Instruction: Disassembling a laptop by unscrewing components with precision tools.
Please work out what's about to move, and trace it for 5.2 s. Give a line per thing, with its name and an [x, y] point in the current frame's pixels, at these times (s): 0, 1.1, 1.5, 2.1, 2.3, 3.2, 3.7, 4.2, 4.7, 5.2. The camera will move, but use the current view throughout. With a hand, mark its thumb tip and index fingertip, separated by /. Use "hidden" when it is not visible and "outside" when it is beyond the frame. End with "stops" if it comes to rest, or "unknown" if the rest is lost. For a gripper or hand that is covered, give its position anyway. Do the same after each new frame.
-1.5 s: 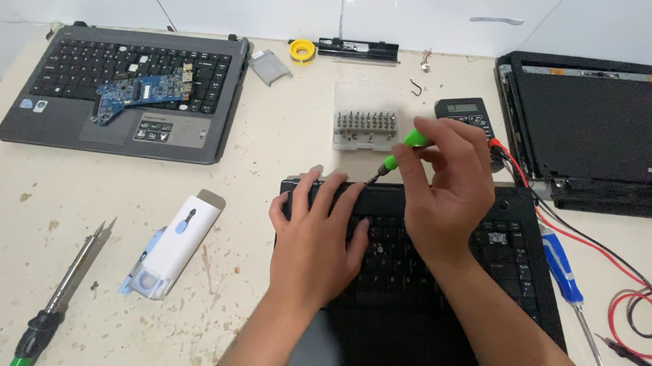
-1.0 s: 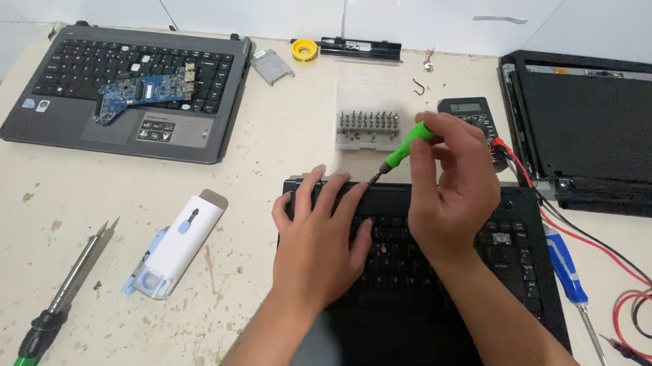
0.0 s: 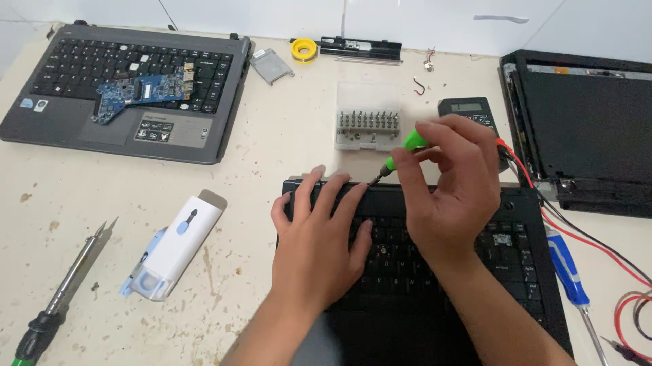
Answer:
right hand: [397, 150]/[421, 128] [424, 148]/[430, 123] [415, 146]/[428, 123] [422, 149]/[424, 127] [419, 144]/[427, 126] [422, 149]/[432, 122] [420, 150]/[426, 125] [407, 147]/[432, 130] [420, 146]/[421, 125] [410, 150]/[421, 125]

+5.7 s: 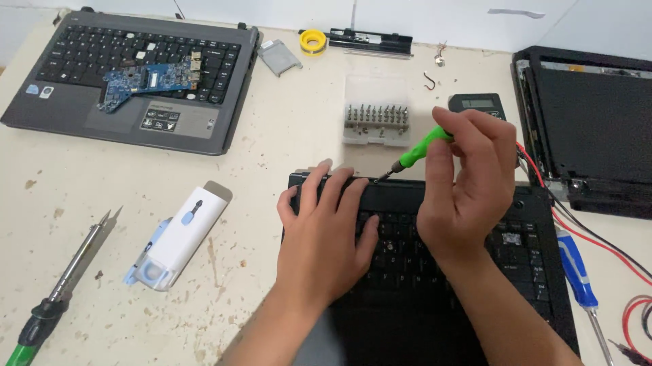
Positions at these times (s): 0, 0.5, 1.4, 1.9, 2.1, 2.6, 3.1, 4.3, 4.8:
right hand: [436, 143]/[435, 116] [429, 138]/[439, 121] [427, 142]/[441, 122] [422, 140]/[435, 127] [434, 143]/[439, 123] [431, 140]/[443, 124] [440, 146]/[437, 120] [441, 141]/[441, 113] [434, 136]/[444, 120]

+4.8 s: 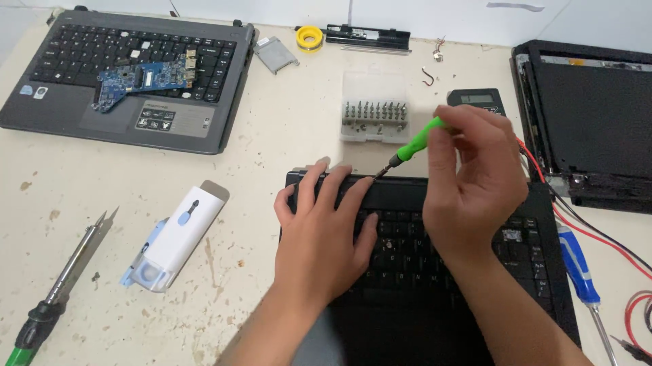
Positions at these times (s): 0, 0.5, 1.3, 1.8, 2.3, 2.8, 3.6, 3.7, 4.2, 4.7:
right hand: [432, 131]/[442, 114] [419, 135]/[438, 114] [432, 138]/[454, 104] [414, 137]/[431, 118] [437, 139]/[438, 112] [418, 135]/[437, 117] [433, 142]/[442, 113] [418, 136]/[438, 115] [439, 142]/[450, 107] [418, 136]/[433, 120]

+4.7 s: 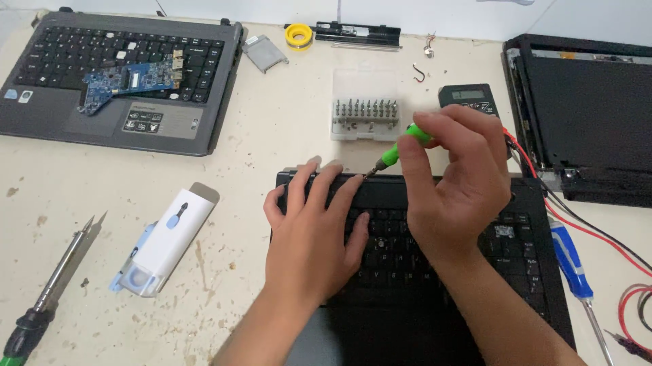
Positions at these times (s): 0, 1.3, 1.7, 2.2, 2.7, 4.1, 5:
right hand: [405, 136]/[420, 119] [392, 143]/[403, 118] [398, 140]/[408, 118] [408, 148]/[408, 120] [397, 151]/[405, 123] [403, 142]/[416, 115] [399, 144]/[404, 116]

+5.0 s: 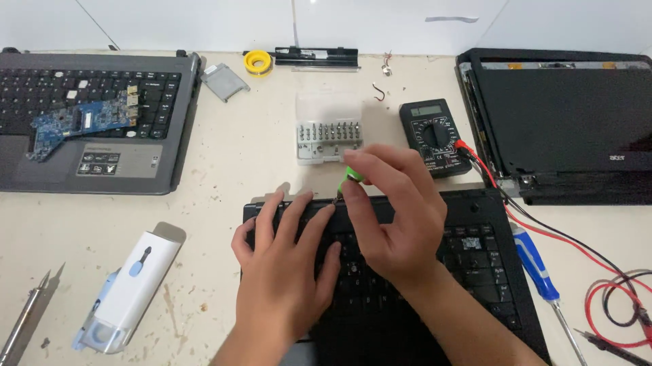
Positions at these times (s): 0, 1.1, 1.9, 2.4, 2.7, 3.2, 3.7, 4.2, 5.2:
green precision screwdriver: [347, 181] [349, 182] [355, 180] [359, 179] [361, 178] [359, 181] [359, 176] [366, 176] [348, 182]
right hand: [349, 182]/[350, 158] [344, 179]/[350, 155] [369, 177]/[362, 152] [374, 169]/[375, 144] [378, 166]/[383, 141] [366, 169]/[376, 151] [372, 168]/[382, 143] [367, 166]/[400, 141] [361, 177]/[358, 152]

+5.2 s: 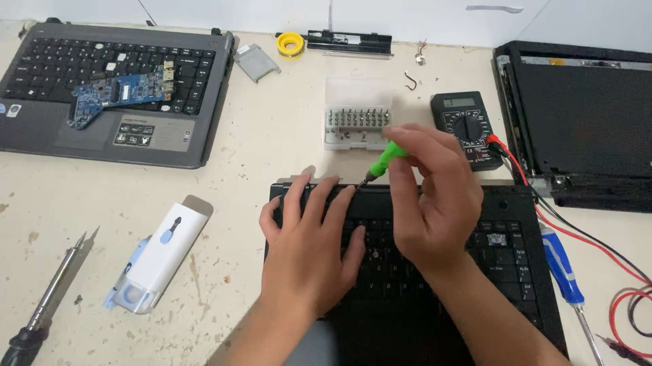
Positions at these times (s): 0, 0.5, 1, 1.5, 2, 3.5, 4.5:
green precision screwdriver: [382, 164] [384, 169] [386, 162] [385, 164] [389, 163] [340, 195] [345, 205]
left hand: [361, 231]/[351, 189] [361, 231]/[351, 189] [360, 232]/[349, 190] [361, 232]/[351, 189] [362, 232]/[352, 189] [323, 202]/[337, 179] [341, 218]/[349, 205]
right hand: [394, 160]/[395, 133] [384, 161]/[404, 144] [400, 156]/[415, 127] [382, 160]/[397, 141] [405, 156]/[404, 129] [349, 208]/[362, 196] [359, 206]/[350, 200]

